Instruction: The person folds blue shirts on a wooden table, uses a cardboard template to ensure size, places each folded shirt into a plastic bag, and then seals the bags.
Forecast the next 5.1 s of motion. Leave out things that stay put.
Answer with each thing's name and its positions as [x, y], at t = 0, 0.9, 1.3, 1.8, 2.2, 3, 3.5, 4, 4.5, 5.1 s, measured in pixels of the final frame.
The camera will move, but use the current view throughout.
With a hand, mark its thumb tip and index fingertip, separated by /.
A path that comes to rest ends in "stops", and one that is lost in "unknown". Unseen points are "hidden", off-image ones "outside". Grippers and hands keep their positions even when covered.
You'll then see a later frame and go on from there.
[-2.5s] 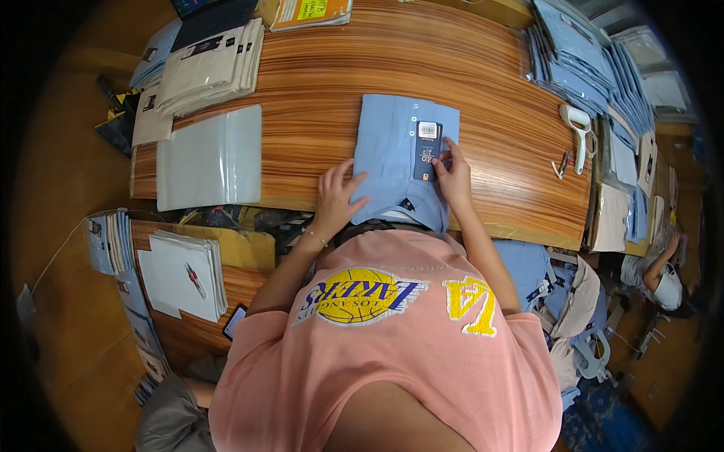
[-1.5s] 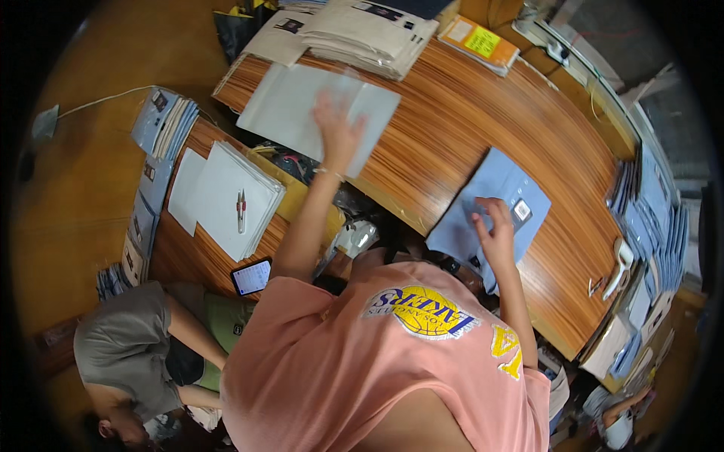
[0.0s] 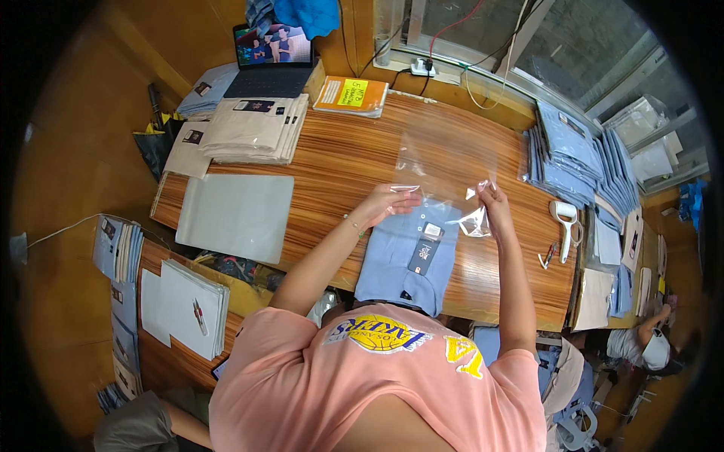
folded blue shirt with tag: [409, 255] [409, 255] [409, 255] [409, 255] [409, 255] [409, 255] [403, 252] [415, 193] stops
clear plastic bag: [446, 169] [424, 155] [422, 161] [418, 179] [412, 206] [401, 249] [400, 254] [411, 198] [411, 201] [406, 205]
left hand: [404, 183]/[417, 186] [388, 186]/[388, 183] [385, 196]/[388, 185] [377, 223]/[383, 205] [369, 257]/[376, 239] [357, 291]/[355, 291] [359, 295]/[356, 295] [379, 232]/[377, 219] [408, 263]/[411, 237] [402, 272]/[403, 246]
right hand: [477, 188]/[475, 187] [451, 203]/[453, 207] [451, 212]/[455, 212] [451, 237]/[450, 231] [448, 267]/[446, 247] [432, 303]/[435, 306] [428, 307]/[429, 308] [430, 254]/[432, 241] [426, 261]/[428, 259] [429, 247]/[433, 244]

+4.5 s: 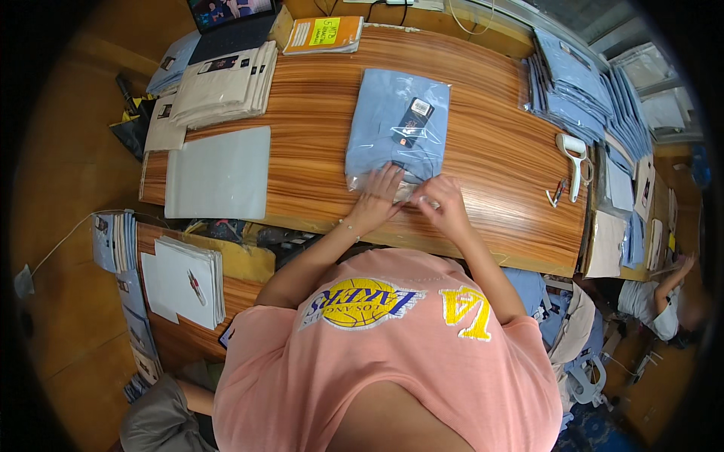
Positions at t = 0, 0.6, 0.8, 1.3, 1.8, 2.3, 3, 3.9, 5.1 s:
folded blue shirt with tag: [398, 127] [397, 128] [392, 131] [415, 125] [435, 123] [433, 121] [429, 117] [428, 114] [429, 126]
clear plastic bag: [397, 133] [394, 139] [389, 141] [412, 129] [430, 131] [429, 137] [427, 133] [426, 129] [425, 146]
left hand: [402, 202]/[402, 173] [397, 212]/[395, 184] [381, 247]/[387, 219] [385, 159]/[385, 126] [416, 170]/[425, 170] [410, 198]/[418, 190] [416, 201]/[424, 180] [435, 204]/[426, 172] [369, 192]/[378, 188]
right hand: [419, 199]/[421, 196] [424, 183]/[428, 179] [416, 186]/[424, 177] [424, 180]/[422, 153] [453, 162]/[459, 147] [430, 183]/[428, 173] [427, 168]/[425, 156] [428, 162]/[414, 141] [445, 290]/[449, 287]

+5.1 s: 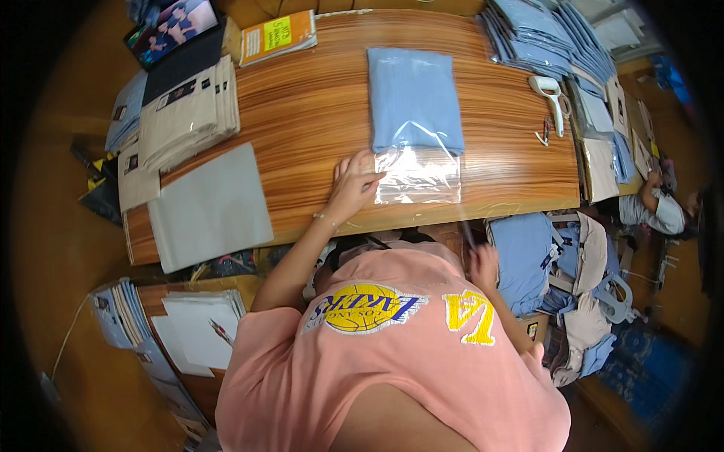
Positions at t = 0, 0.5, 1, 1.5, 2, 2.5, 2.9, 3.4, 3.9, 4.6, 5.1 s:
folded blue shirt with tag: [415, 99] [415, 103] [414, 102] [413, 99] [410, 99] [408, 99] [407, 99] [406, 98] [420, 64] [410, 96] [411, 90]
clear plastic bag: [416, 120] [415, 122] [413, 120] [413, 100] [411, 99] [409, 99] [408, 99] [407, 97] [423, 63] [412, 92] [410, 91]
left hand: [373, 180]/[381, 173] [364, 162]/[367, 156] [369, 166]/[369, 156] [366, 121]/[365, 126] [369, 109]/[364, 119] [368, 112]/[361, 113] [369, 116]/[369, 100] [362, 122]/[354, 101] [377, 86]/[375, 69] [393, 48]/[385, 36] unknown
right hand: [470, 255]/[473, 251] [465, 169]/[462, 162] [456, 172]/[455, 166] [457, 122]/[454, 128] [457, 112]/[453, 113] [452, 115]/[452, 117] [450, 118]/[450, 115] [451, 122]/[457, 109] [455, 88]/[457, 79] [426, 47]/[430, 39] [409, 64]/[413, 52]

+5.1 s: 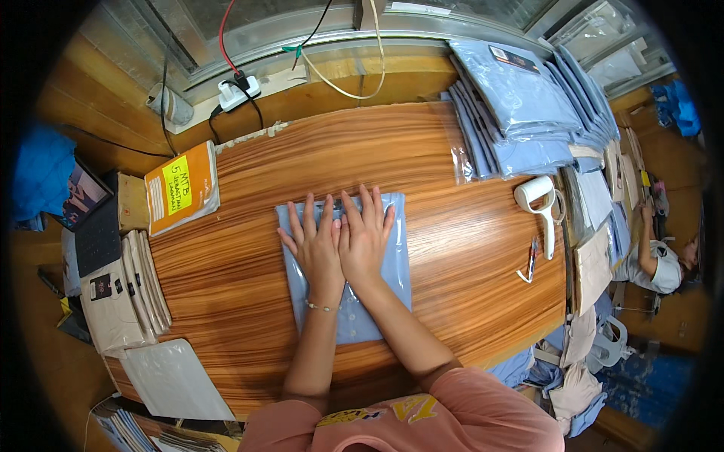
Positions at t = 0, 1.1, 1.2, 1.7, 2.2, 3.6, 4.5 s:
folded blue shirt with tag: [345, 267] [359, 292] [358, 296] [350, 284] [344, 291] [128, 320] [78, 246]
clear plastic bag: [345, 267] [359, 292] [358, 296] [350, 284] [344, 291] [128, 320] [78, 246]
right hand: [341, 219]/[346, 195] [362, 249]/[355, 222] [357, 255]/[350, 228] [330, 269]/[319, 240] [332, 271]/[321, 240] [331, 250]/[330, 231] [323, 260]/[324, 240]

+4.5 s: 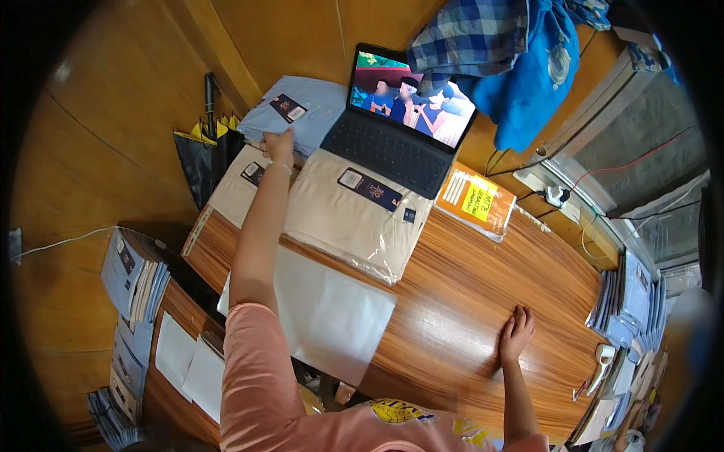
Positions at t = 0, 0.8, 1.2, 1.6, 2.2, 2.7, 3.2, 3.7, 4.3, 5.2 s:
right hand: [514, 319]/[521, 308] [508, 306]/[515, 296] [518, 391]/[515, 384] [514, 435]/[515, 428] outside outside outside outside outside outside

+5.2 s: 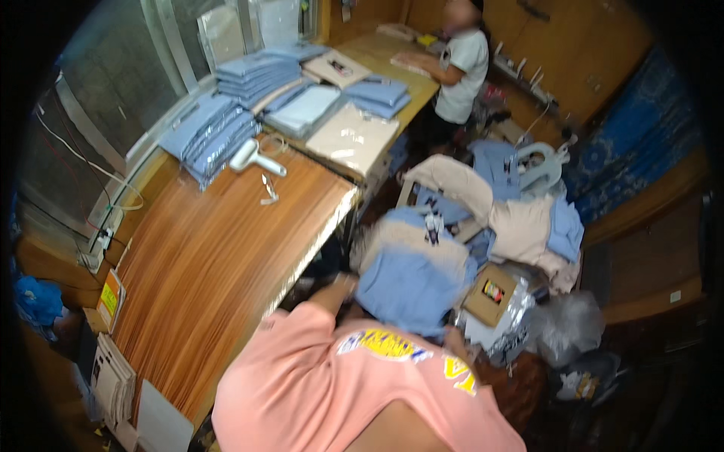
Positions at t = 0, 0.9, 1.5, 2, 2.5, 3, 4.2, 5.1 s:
blue long-sleeved shirt: [407, 292] [407, 284] [343, 303] [230, 290] [165, 229] [154, 279] [173, 304] [182, 298]
left hand: [367, 278]/[366, 271] [325, 339]/[312, 334] [267, 379]/[258, 380] [111, 310]/[107, 300] [72, 264]/[73, 257] [174, 335]/[161, 332] [151, 360]/[143, 359] [146, 325]/[135, 322]
right hand: [447, 326]/[446, 322] [482, 230]/[481, 222] [411, 200]/[409, 193] [411, 144]/[414, 135] [241, 246]/[240, 221] [220, 256]/[216, 241] [246, 232]/[239, 216] [203, 213]/[197, 200]

